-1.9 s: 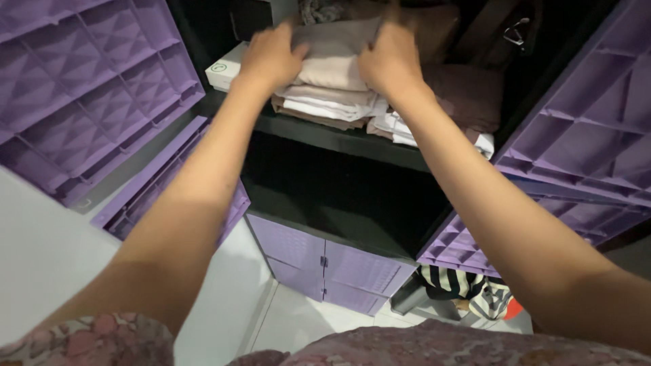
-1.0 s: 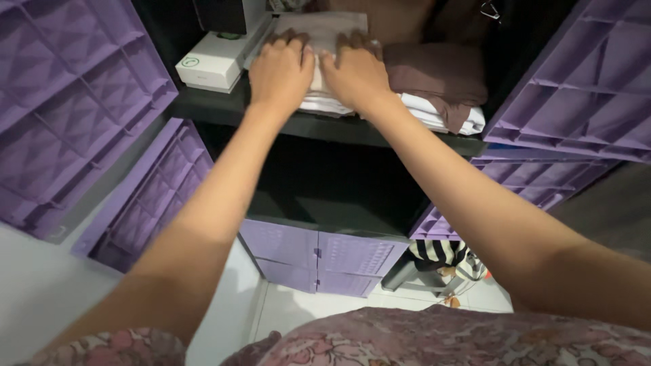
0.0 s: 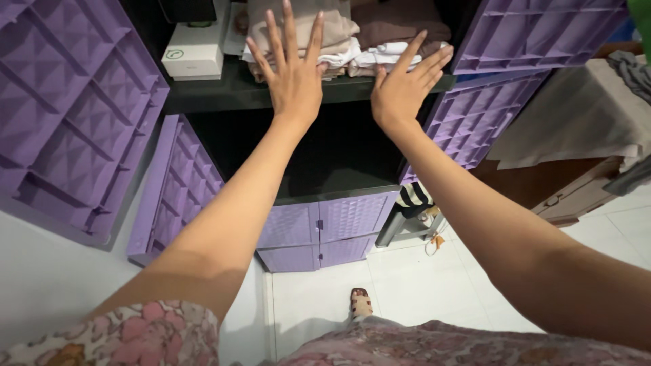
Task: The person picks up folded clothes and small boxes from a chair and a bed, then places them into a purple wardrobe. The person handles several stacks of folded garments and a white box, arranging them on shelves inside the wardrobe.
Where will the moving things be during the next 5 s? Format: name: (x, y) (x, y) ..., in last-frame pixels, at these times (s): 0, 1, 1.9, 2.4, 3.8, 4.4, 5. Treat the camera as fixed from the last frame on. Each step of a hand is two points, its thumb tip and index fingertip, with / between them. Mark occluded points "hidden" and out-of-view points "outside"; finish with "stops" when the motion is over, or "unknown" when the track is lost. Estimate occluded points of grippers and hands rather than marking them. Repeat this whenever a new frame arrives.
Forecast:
left hand: (327, 63)/(321, 12) (483, 250)/(493, 204) outside outside outside outside outside
right hand: (377, 65)/(426, 32) (504, 247)/(564, 230) outside outside outside outside outside

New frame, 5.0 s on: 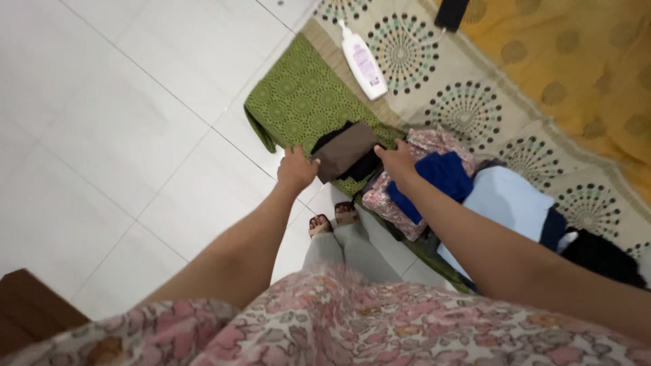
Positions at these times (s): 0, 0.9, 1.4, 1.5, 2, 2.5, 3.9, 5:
folded brown and black garments: (345, 151) (352, 156) (340, 164) (336, 163) (318, 165) (276, 186) outside outside
left hand: (318, 162)/(299, 148) (346, 151)/(339, 140) (331, 164)/(321, 149) (327, 164)/(314, 148) (299, 190)/(270, 158) (227, 330)/(186, 257) outside outside
right hand: (376, 148)/(396, 139) (353, 151)/(355, 154) (345, 159)/(351, 153) (344, 159)/(350, 151) (330, 180)/(331, 151) (281, 279)/(281, 208) outside outside

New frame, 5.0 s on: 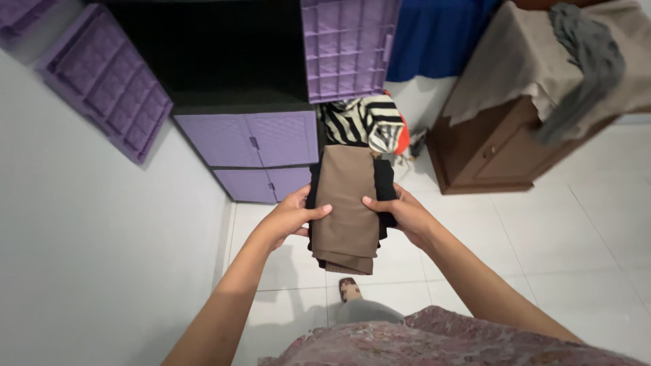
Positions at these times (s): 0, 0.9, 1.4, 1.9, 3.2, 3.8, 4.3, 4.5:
folded brown and black garments: (347, 207) (299, 96) (255, 19) outside outside outside outside outside
left hand: (331, 208)/(325, 188) (285, 86)/(273, 74) (227, 0)/outside outside outside outside outside outside
right hand: (365, 199)/(366, 188) (318, 72)/(319, 67) outside outside outside outside unknown

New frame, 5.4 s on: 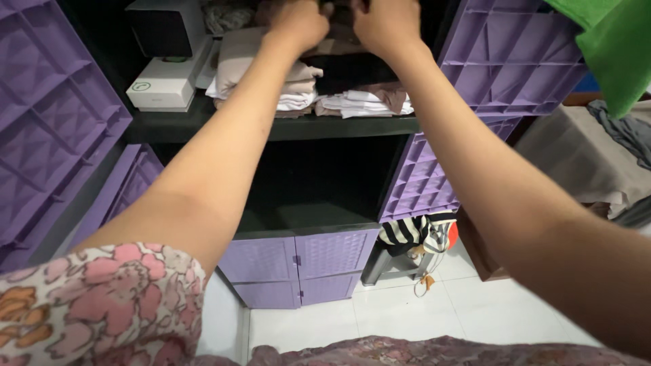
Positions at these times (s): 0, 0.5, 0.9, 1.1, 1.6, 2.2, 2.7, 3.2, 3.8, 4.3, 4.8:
folded brown and black garments: (343, 43) (341, 51) (340, 45) (344, 58) (344, 58) hidden hidden hidden hidden hidden hidden
left hand: (323, 10)/(318, 3) (329, 29)/(326, 26) (316, 28)/(304, 10) (313, 66)/(293, 29) (417, 264)/(410, 225) outside outside outside outside unknown
right hand: (358, 4)/(365, 1) (349, 30)/(354, 23) (360, 32)/(365, 5) (368, 80)/(386, 42) (467, 265)/(484, 230) outside outside outside outside unknown

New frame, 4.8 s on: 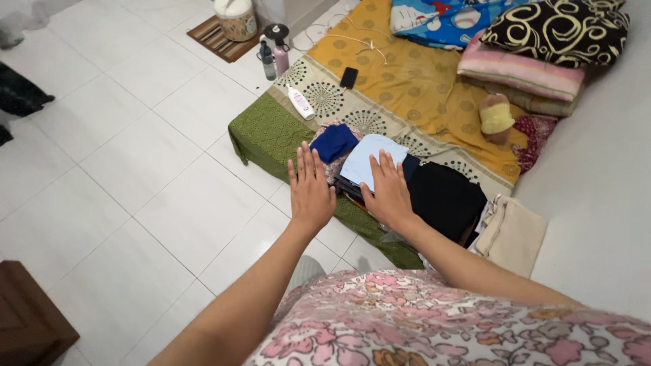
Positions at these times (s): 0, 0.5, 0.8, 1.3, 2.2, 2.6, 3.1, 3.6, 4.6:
folded royal blue garment: (334, 142) (334, 142) (334, 142) (334, 142) (336, 146) (338, 147) (371, 152) (377, 158) (381, 161)
left hand: (332, 188)/(311, 150) (318, 150)/(310, 113) (302, 123)/(298, 85) (289, 133)/(283, 120) (323, 142)/(314, 138) (334, 145)/(330, 143) (360, 137)/(359, 140) (313, 163)/(306, 161) (317, 154)/(312, 153)
right hand: (362, 185)/(374, 156) (351, 156)/(366, 132) (336, 132)/(354, 113) (328, 124)/(346, 107) (343, 151)/(355, 143) (344, 156)/(356, 154) (369, 145)/(373, 148) (367, 154)/(377, 145) (336, 150)/(341, 153)

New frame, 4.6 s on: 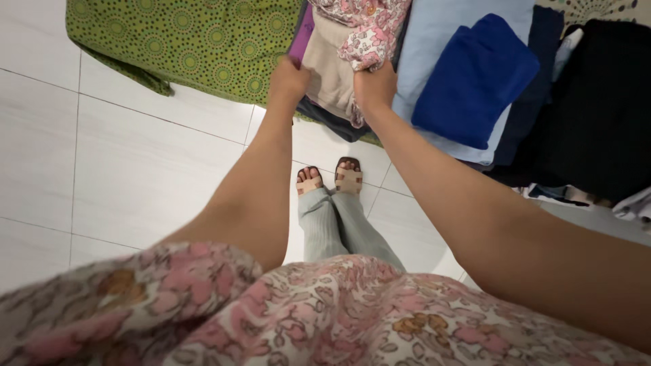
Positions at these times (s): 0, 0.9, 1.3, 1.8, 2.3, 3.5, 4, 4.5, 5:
folded floral and cream garments: (351, 43) (376, 23) outside (254, 102) (207, 106) outside outside outside outside
left hand: (309, 68)/(296, 64) (340, 1)/(355, 16) (275, 86)/(319, 95) outside unknown
right hand: (361, 61)/(371, 59) (355, 35)/(376, 29) outside (608, 175)/(465, 130) unknown

